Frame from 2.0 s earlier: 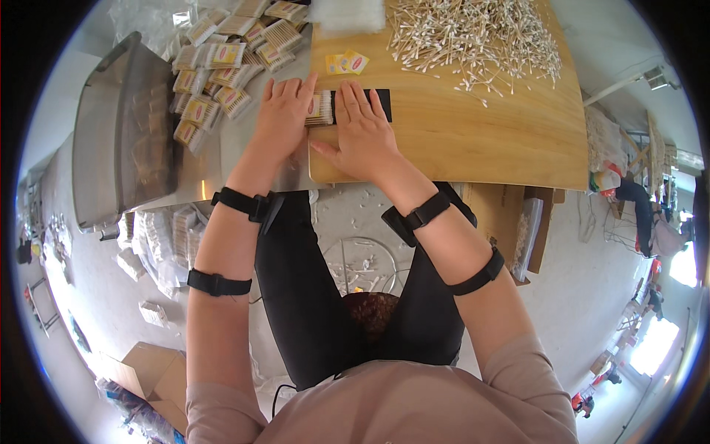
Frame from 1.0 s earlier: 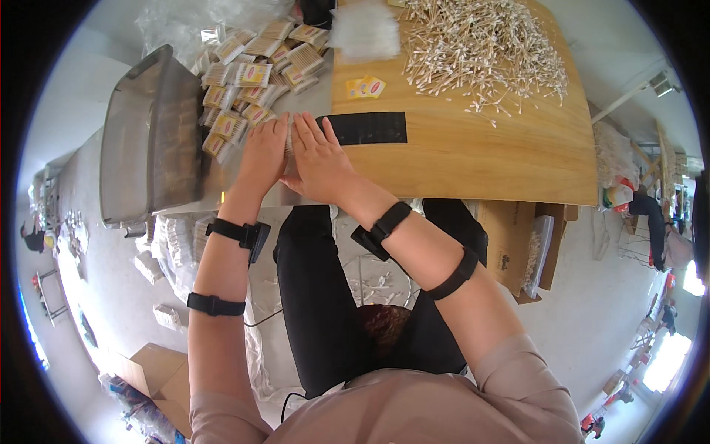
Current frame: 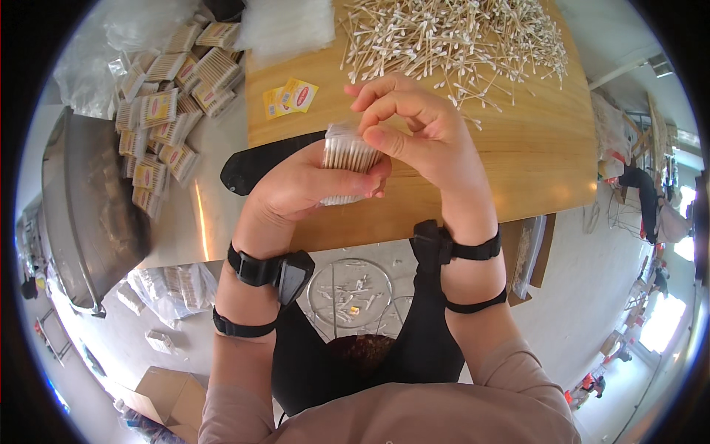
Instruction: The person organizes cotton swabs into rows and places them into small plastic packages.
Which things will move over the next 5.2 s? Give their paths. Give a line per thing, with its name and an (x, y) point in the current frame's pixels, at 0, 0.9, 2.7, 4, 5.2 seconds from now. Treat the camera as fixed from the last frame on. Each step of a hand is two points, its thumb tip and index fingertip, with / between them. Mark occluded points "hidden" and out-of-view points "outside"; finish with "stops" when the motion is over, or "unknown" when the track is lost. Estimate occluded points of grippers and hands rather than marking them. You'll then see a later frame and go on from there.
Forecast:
clear plastic packet of cotton swabs: (348, 162) (348, 144) (350, 114) (363, 116) (348, 115)
left hand: (372, 182)/(381, 171) (370, 179)/(377, 161) (344, 109)/(352, 98) (346, 120)/(341, 114) (335, 120)/(330, 112)
right hand: (363, 133)/(370, 128) (368, 115)/(374, 113) (359, 107)/(372, 109) (382, 119)/(386, 114) (364, 117)/(368, 109)

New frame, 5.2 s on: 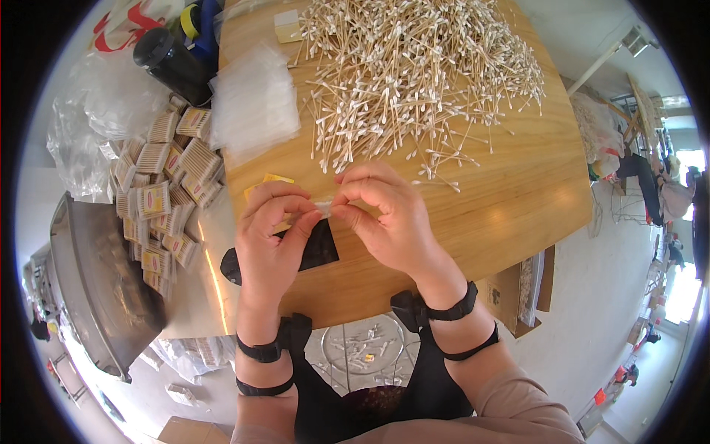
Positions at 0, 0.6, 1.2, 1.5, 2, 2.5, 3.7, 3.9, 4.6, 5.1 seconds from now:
clear plastic packet of cotton swabs: (323, 209) (313, 203) (321, 202) (313, 201) (331, 223) (336, 221) (327, 217) (328, 218) (335, 209) (304, 188)
left hand: (312, 213)/(305, 208) (310, 201)/(300, 193) (298, 189)/(324, 176) (318, 200)/(327, 177) (342, 222)/(342, 203) (350, 227)/(345, 209) (345, 218)/(350, 202) (346, 221)/(350, 204) (340, 238)/(333, 210) (299, 200)/(310, 173)
right hand: (338, 208)/(340, 200) (329, 200)/(334, 194) (330, 188)/(335, 191) (334, 184)/(339, 188) (337, 200)/(344, 199) (345, 187)/(351, 196) (351, 188)/(351, 192) (350, 193)/(351, 194) (363, 177)/(364, 179) (354, 183)/(349, 189)

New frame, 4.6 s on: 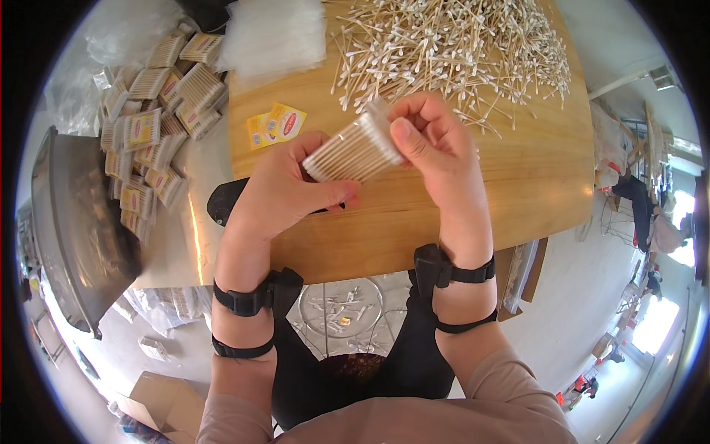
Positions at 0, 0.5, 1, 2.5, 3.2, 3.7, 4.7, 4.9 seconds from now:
clear plastic packet of cotton swabs: (353, 150) (325, 118) (310, 134) (305, 133) (323, 138) (322, 137) (301, 129) (294, 125)
left hand: (352, 183)/(346, 153) (321, 128)/(336, 103) (318, 149)/(330, 100) (280, 128)/(303, 91) (298, 122)/(314, 99) (310, 128)/(313, 99) (275, 115)/(288, 76) (255, 104)/(276, 76)
right hand: (394, 119)/(392, 122) (384, 123)/(374, 129) (359, 147)/(348, 146) (366, 139)/(356, 138) (372, 142)/(376, 151) (373, 137)/(370, 143) (333, 173)/(322, 164) (330, 172)/(318, 165)

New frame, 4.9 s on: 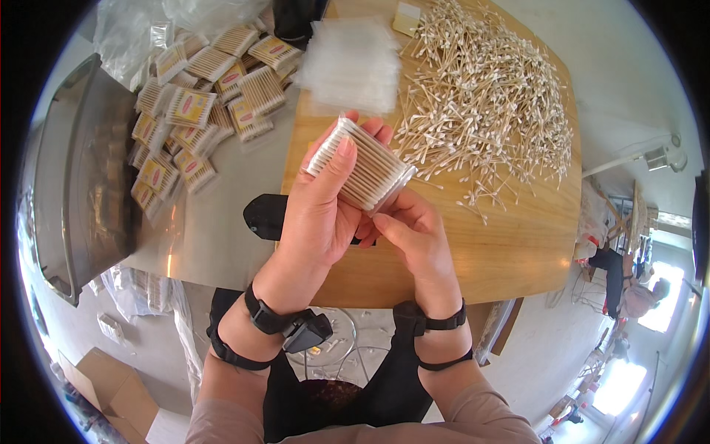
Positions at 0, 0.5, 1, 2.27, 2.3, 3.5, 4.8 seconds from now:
clear plastic packet of cotton swabs: (361, 165) (380, 177) (377, 179) (373, 172) (374, 174) (388, 204) (390, 191)
left hand: (345, 139)/(354, 116) (388, 173)/(390, 139) (399, 186)/(399, 150) (381, 170)/(382, 137) (384, 173)/(383, 139) (416, 208)/(419, 163) (384, 186)/(388, 173)
right hand: (376, 213)/(365, 204) (376, 209)/(369, 199) (378, 205)/(375, 188) (380, 210)/(376, 201) (380, 211)/(377, 201) (431, 188)/(423, 179) (395, 193)/(399, 190)

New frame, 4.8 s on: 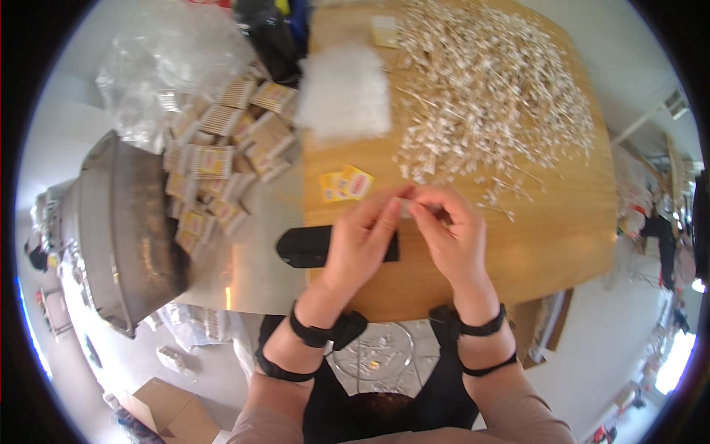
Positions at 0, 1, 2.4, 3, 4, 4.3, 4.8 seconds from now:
empty clear zip bag: hidden hidden (337, 80) (373, 142) (344, 372) (351, 392) (350, 394)
left hand: (395, 203)/(400, 188) (394, 223)/(390, 216) (351, 69)/(334, 56) (382, 210)/(381, 146) (354, 370)/(361, 370) (374, 397)/(371, 396) (379, 408)/(373, 407)
right hand: (408, 207)/(411, 204) (416, 223)/(426, 218) (453, 202)/(455, 202) (434, 191)/(429, 190) (368, 394)/(357, 386) (386, 409)/(376, 400) (395, 407)/(389, 406)

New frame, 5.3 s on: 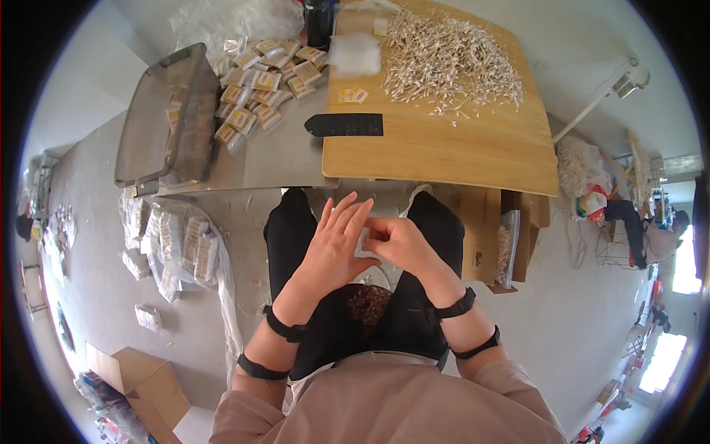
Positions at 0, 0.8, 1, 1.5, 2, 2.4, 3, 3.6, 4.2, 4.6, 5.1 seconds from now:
empty clear zip bag: (364, 243) (302, 147) (303, 138) (312, 133) (321, 126) (319, 126) (338, 126) (330, 121) stops
wooden cotton swab: hidden hidden hidden hidden hidden hidden hidden hidden (404, 103) (398, 115) (395, 125)
left hand: (367, 251)/(371, 203) (305, 158)/(297, 137) (305, 147)/(299, 126) (313, 131)/(326, 108) (318, 150)/(332, 103) (313, 144)/(329, 104) (333, 146)/(340, 109) (399, 192)/(396, 172) (380, 119)/(389, 106) (383, 121)/(390, 110) (379, 133)/(378, 126)
right hand: (364, 244)/(356, 231) (399, 153)/(397, 145) (403, 149)/(402, 141) (399, 151)/(397, 145) (397, 152)/(397, 148) (398, 149)/(396, 145) (399, 150)/(397, 146) (433, 142)/(438, 133) (400, 135)/(398, 132) (409, 123)/(409, 120) (409, 139)/(411, 135)

